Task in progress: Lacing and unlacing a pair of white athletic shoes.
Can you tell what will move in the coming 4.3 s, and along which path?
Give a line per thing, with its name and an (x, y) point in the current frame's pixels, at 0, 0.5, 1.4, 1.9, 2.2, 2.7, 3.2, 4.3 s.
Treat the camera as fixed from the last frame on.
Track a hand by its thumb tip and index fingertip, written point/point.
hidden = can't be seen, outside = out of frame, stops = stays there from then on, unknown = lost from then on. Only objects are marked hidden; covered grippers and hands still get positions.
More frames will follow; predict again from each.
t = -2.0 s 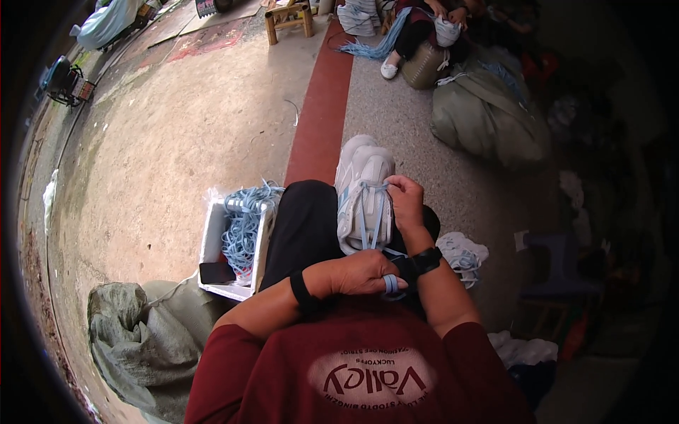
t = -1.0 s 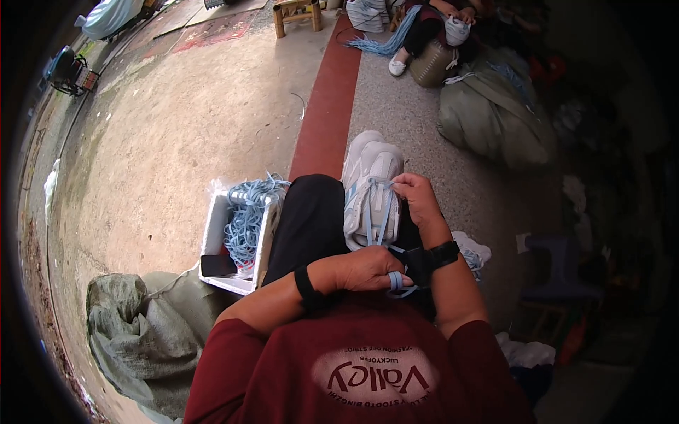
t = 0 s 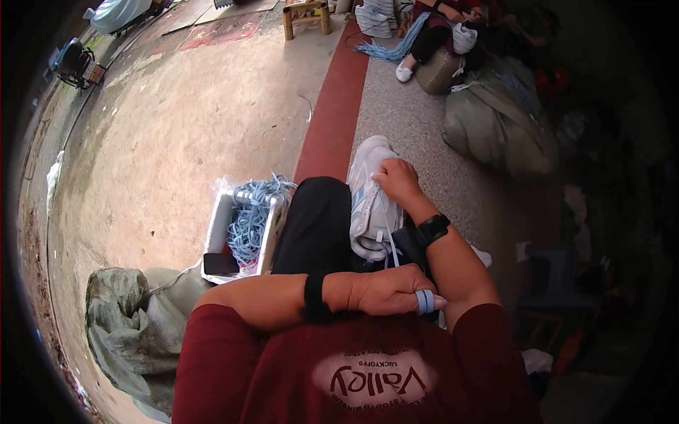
left hand: (438, 301)/(410, 305) (435, 308)/(415, 300) (444, 311)/(423, 304) (441, 313)/(421, 306) (436, 304)/(416, 298) (311, 225)/(306, 243) (205, 242)/(207, 254) (362, 189)/(356, 187)
right hand: (375, 177)/(382, 176) (400, 200)/(401, 199) (380, 201)/(388, 206) (380, 199)/(385, 206) (394, 189)/(391, 193) (397, 210)/(403, 218) (463, 266)/(469, 272) (412, 213)/(411, 213)

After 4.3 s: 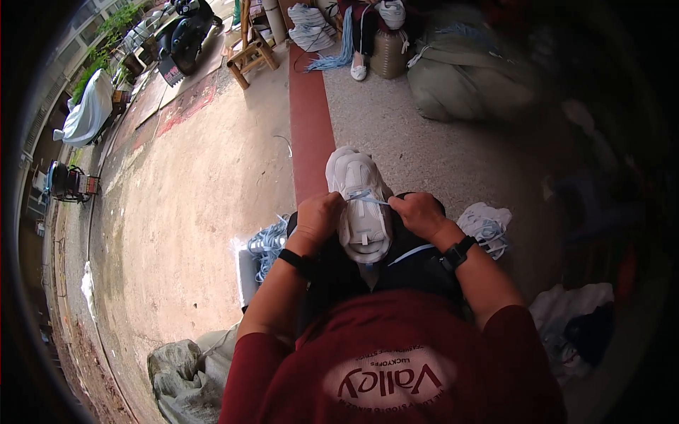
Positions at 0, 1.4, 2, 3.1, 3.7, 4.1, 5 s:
left hand: (344, 203)/(338, 204) (218, 307)/(222, 313) (339, 210)/(338, 210) (367, 214)/(371, 205) (370, 204)/(370, 201) (349, 242)/(349, 235) (342, 194)/(338, 194)
right hand: (399, 206)/(399, 206) (540, 238)/(540, 239) (375, 197)/(383, 194) (381, 201)/(379, 198) (383, 201)/(376, 197) (376, 200)/(372, 197) (389, 200)/(380, 193)

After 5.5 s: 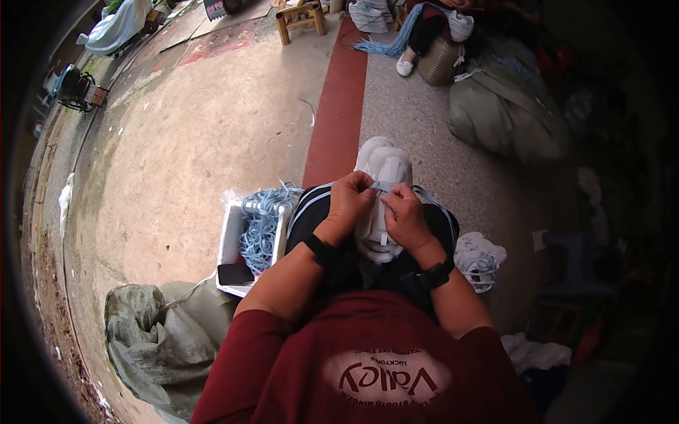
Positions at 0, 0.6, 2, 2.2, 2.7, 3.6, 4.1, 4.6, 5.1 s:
light blue shoelace: (383, 188) (378, 184) (410, 195) (410, 194) (384, 196) stops
left hand: (370, 189)/(368, 186) (374, 193)/(370, 191) (382, 189)/(375, 189) (389, 206)/(377, 206) (186, 232)/(184, 227) (368, 184)/(368, 184) (361, 193)/(354, 198) (361, 193)/(352, 193) (284, 201)/(279, 200)
right hand: (392, 206)/(384, 197) (389, 197)/(384, 193) (455, 240)/(450, 255) (426, 258)/(423, 270) (537, 304)/(533, 308) (414, 190)/(414, 190) (410, 208)/(412, 219) (415, 206)/(418, 210) (465, 233)/(471, 235)

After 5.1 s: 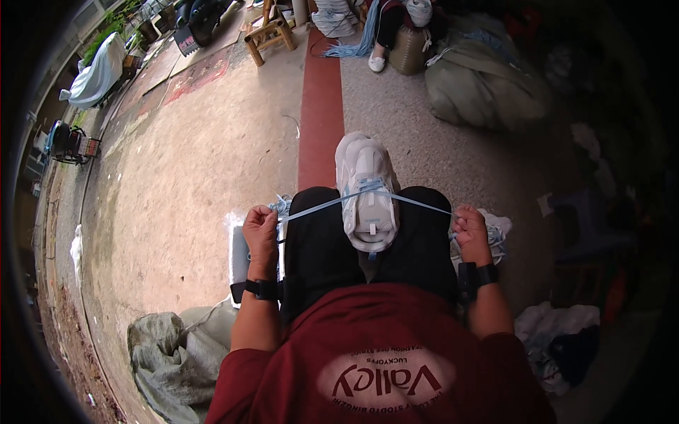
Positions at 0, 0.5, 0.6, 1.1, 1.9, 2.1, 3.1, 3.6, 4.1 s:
left hand: (276, 212)/(270, 212) (336, 222)/(346, 198) (347, 215)/(361, 192) (354, 209)/(368, 191) (336, 193)/(328, 192) (291, 214)/(289, 213) (225, 279)/(223, 287) (347, 200)/(346, 203) (339, 198)/(342, 196)
right hand: (458, 210)/(464, 211) (409, 205)/(394, 188) (398, 206)/(381, 187) (395, 208)/(378, 186) (398, 196)/(405, 196) (437, 205)/(439, 205) (504, 259)/(505, 266) (382, 193)/(387, 198) (386, 184)/(388, 189)

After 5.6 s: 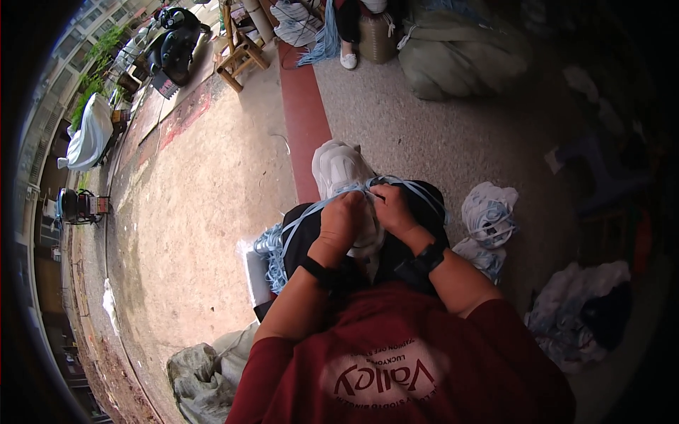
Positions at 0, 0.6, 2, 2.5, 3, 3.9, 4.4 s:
left hand: (363, 201)/(358, 199) (360, 204)/(357, 202) (330, 202)/(330, 202) (337, 197)/(335, 195) (338, 201)/(334, 202) (335, 212)/(334, 210) (329, 202)/(331, 205)
right hand: (376, 195)/(370, 193) (374, 197)/(373, 195) (354, 206)/(353, 201) (353, 201)/(350, 195) (350, 206)/(345, 201) (341, 210)/(344, 210) (388, 181)/(387, 194)

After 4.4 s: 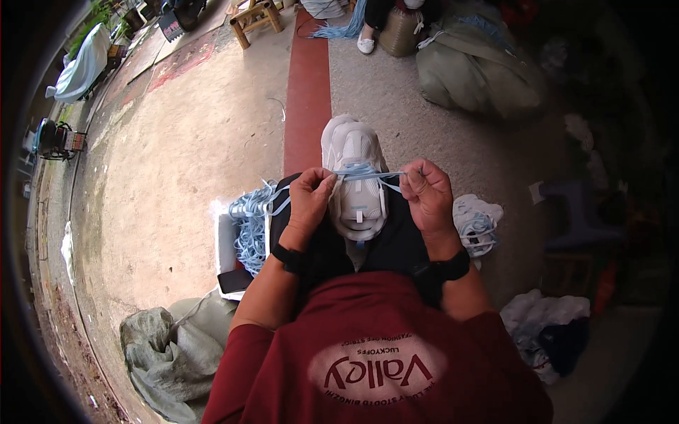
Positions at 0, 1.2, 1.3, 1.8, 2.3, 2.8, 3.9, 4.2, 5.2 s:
left hand: (333, 177)/(333, 180) (210, 243)/(204, 240) (232, 222)/(219, 208) (336, 184)/(334, 175) (339, 170)/(340, 174) (339, 170)/(336, 172) (337, 174)/(335, 179) (336, 174)/(327, 181) (291, 198)/(289, 191)
right hand: (412, 167)/(408, 179) (503, 225)/(504, 224) (472, 203)/(473, 199) (380, 177)/(383, 178) (380, 179)/(382, 180) (375, 177)/(373, 179) (379, 174)/(381, 182) (380, 181)/(386, 192) (439, 197)/(446, 198)

